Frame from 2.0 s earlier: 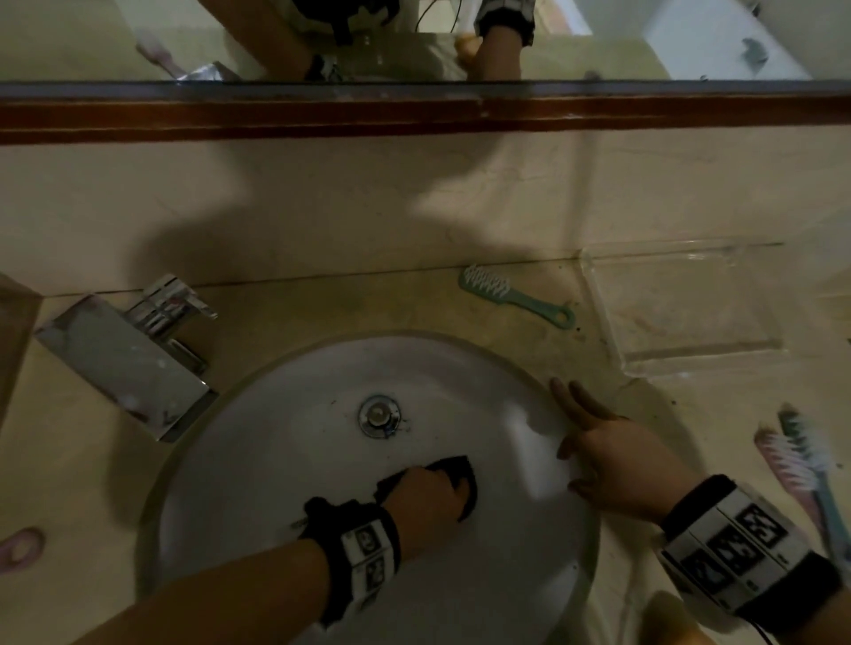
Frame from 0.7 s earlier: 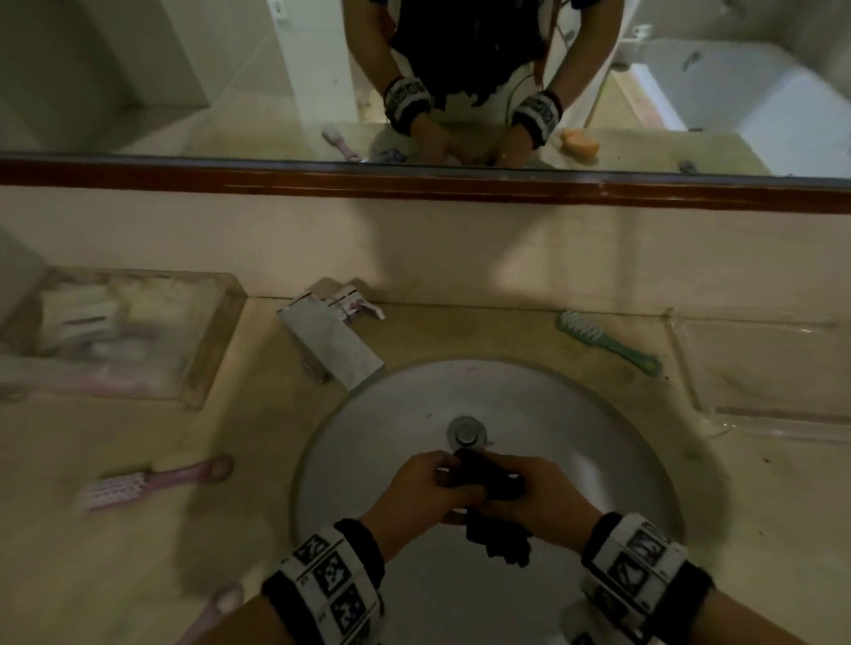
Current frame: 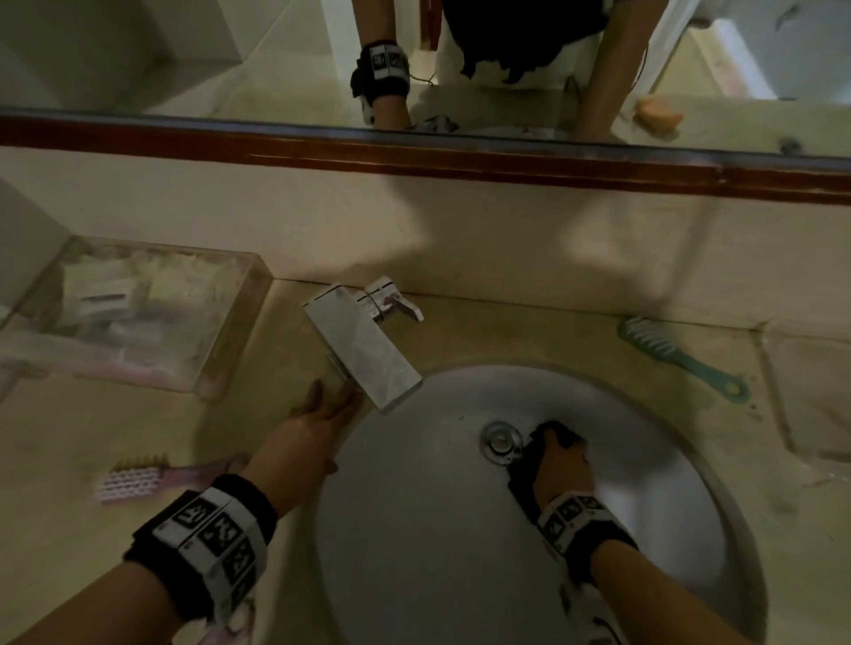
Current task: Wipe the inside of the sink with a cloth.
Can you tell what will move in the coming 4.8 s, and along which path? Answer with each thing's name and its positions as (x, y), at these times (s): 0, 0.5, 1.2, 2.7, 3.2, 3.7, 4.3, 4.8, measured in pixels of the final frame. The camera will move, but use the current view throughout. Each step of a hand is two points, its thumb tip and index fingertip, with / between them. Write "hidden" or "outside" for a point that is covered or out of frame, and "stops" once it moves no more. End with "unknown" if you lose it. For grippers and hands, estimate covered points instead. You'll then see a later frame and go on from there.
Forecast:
black cloth: (535, 463) (543, 439) (466, 439) (414, 465) (433, 557) (492, 548) (523, 558) (451, 534)
right hand: (515, 467)/(545, 436) (532, 442)/(555, 415) (459, 431)/(463, 400) (424, 481)/(417, 451) (443, 557)/(423, 526) (480, 545)/(479, 527) (521, 564)/(496, 528) (433, 524)/(440, 485)

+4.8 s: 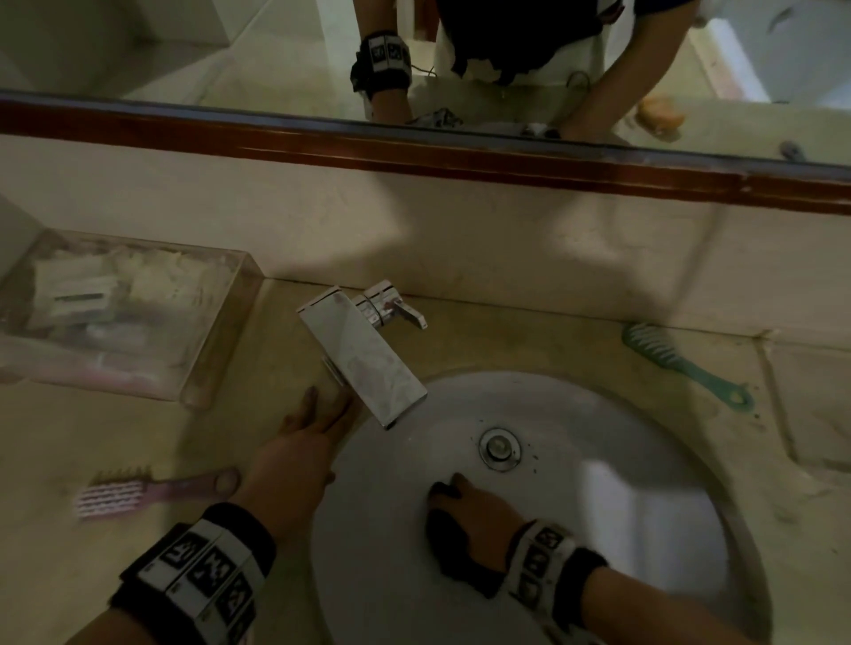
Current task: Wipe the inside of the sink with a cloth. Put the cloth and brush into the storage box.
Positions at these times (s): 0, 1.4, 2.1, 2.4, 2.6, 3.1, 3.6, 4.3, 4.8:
black cloth: (449, 545) (513, 457) (533, 550) (551, 641) outside outside outside outside outside
left hand: (343, 466)/(356, 393) (337, 467)/(357, 392) (540, 600)/(525, 573) outside/(585, 637) outside outside outside outside outside
right hand: (432, 536)/(438, 494) (515, 437)/(520, 434) (521, 568)/(536, 479) outside/(587, 533) outside outside outside outside outside

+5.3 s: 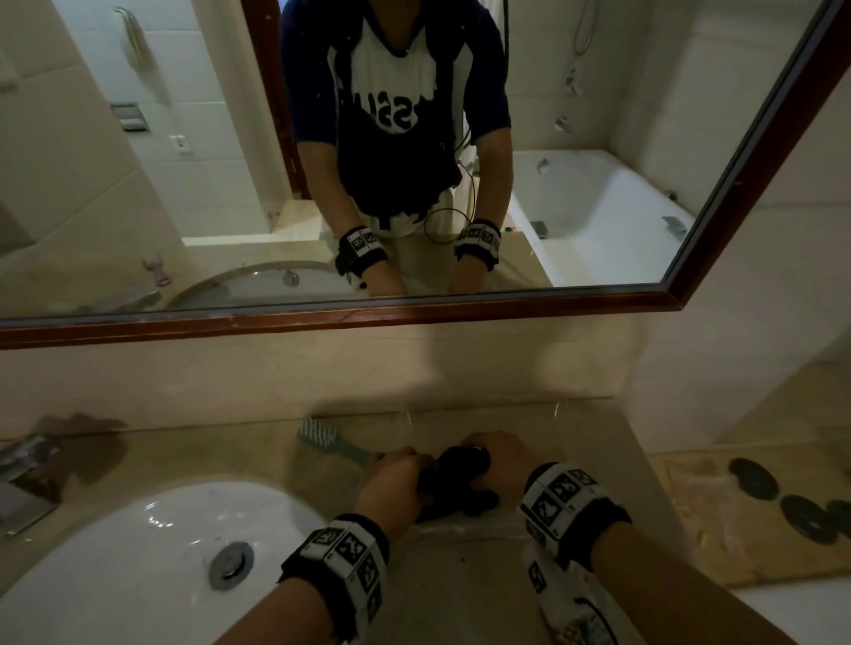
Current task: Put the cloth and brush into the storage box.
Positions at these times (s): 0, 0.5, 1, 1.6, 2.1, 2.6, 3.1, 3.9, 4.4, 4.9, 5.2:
orange soap bar: outside outside outside outside outside (422, 576) (461, 430) (459, 429) (458, 431) (443, 430) (443, 430)
dark teal brush: outside outside outside outside outside (625, 626) (581, 477) (555, 438) (560, 435) (559, 435) (563, 450)
left hand: (430, 486)/(437, 466) (410, 475)/(430, 461) outside/(369, 640) outside outside (421, 618)/(422, 518) (456, 447)/(470, 387) (452, 430)/(463, 401) (463, 428)/(466, 407) (427, 413)/(439, 381) (340, 442)/(361, 407)
right hand: (467, 472)/(465, 456) (483, 481)/(484, 440) outside outside outside outside/(629, 615) (559, 512)/(590, 527) (541, 461)/(565, 463) (553, 462)/(573, 442) (560, 448)/(574, 427) (553, 520)/(573, 533)

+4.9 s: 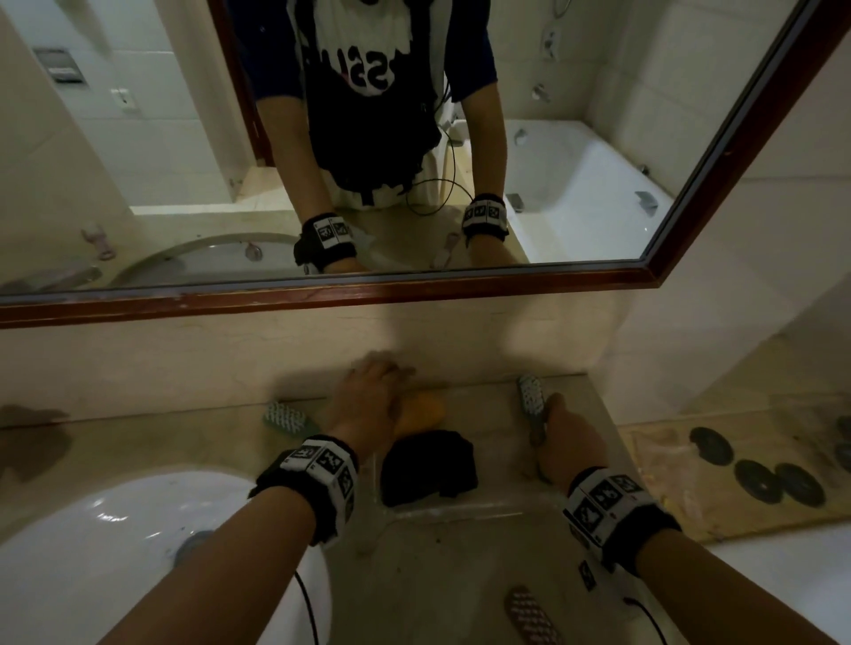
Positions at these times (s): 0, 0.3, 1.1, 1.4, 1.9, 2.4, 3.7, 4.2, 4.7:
light green brush: (293, 422) (293, 422) (298, 451) (301, 467) (280, 437) (315, 430) (486, 435) stops
pink brush: (535, 620) (535, 620) (545, 618) (529, 572) (524, 527) (541, 429) (509, 406) (518, 414) (518, 414)
left hand: (399, 396)/(413, 362) (308, 429)/(330, 390) (300, 461)/(305, 446) (311, 456)/(285, 412) (288, 456)/(255, 427) (325, 436)/(316, 431) (407, 411)/(411, 393) outside outside
right hand: (535, 428)/(549, 406) (528, 502)/(547, 513) (539, 643)/(554, 592) (525, 613)/(544, 594) (521, 551)/(539, 538) (527, 435)/(550, 450) (520, 409)/(523, 411) (182, 522)/(218, 501) outside

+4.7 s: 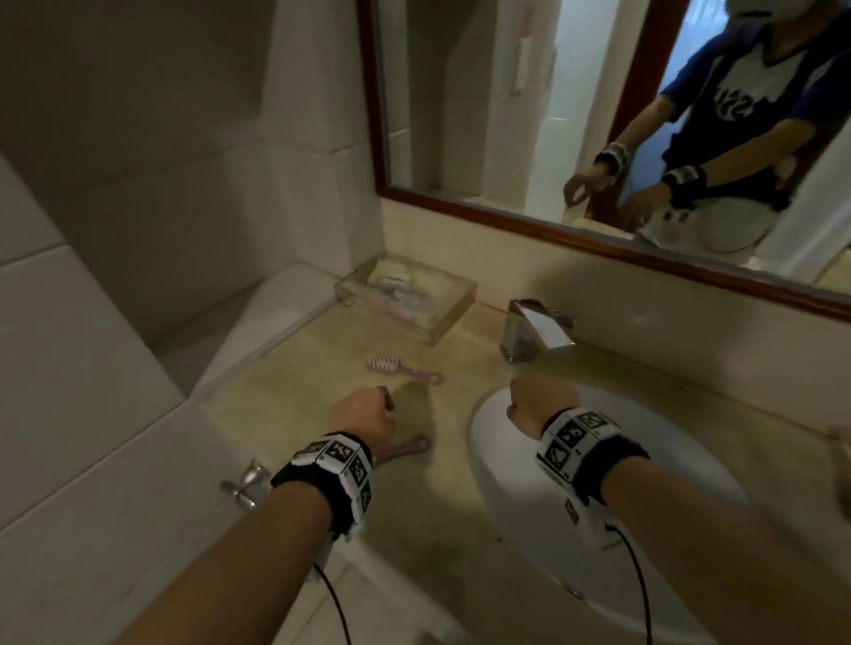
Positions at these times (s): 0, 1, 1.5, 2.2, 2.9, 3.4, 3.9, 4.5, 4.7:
pink brush: (403, 371) (400, 361) (424, 334) (830, 477) outside outside outside outside outside
pink brush: (399, 450) (389, 398) (384, 373) (673, 474) outside outside outside stops
left hand: (386, 415)/(390, 401) (377, 435)/(372, 426) (366, 389)/(377, 377) (660, 483)/(656, 466) outside outside outside outside outside
right hand: (511, 398)/(517, 396) (419, 374)/(422, 364) (442, 357)/(444, 352) (793, 516)/(813, 506) outside outside outside outside outside

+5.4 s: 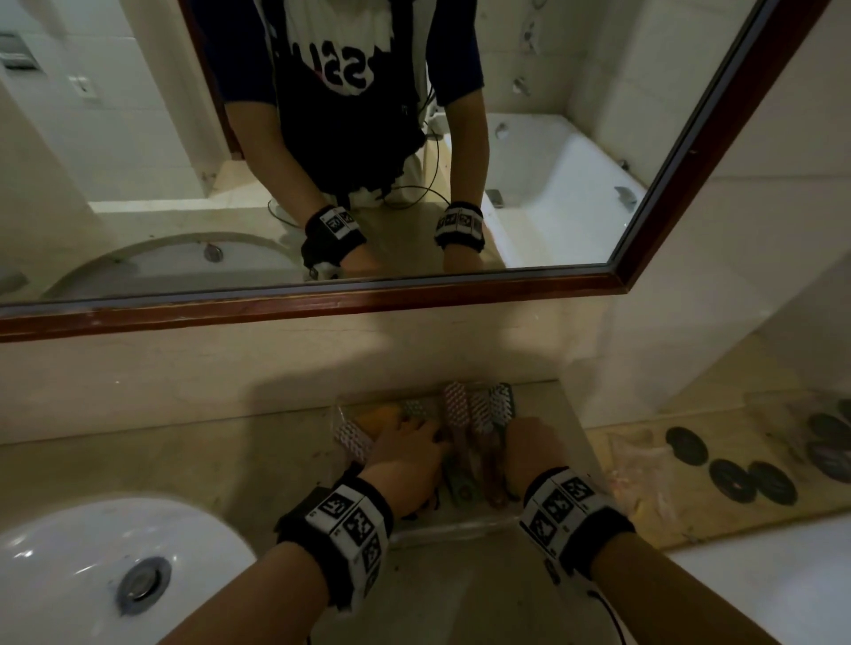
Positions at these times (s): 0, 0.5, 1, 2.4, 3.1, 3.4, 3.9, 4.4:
pink brush: (366, 450) (364, 448) (364, 447) (387, 475) (364, 456) (373, 452) (444, 481) (452, 495)
left hand: (436, 465)/(447, 434) (452, 479)/(468, 454) (455, 460)/(462, 445) (411, 483)/(420, 449) (354, 448)/(374, 414) (347, 470)/(370, 427) (425, 503)/(418, 482) (434, 492)/(424, 490)
right hand: (508, 438)/(510, 444) (501, 435)/(505, 441) (475, 438)/(484, 463) (499, 430)/(503, 422) (353, 483)/(379, 469) (382, 480)/(399, 470) (488, 471)/(504, 484) (487, 487)/(497, 483)

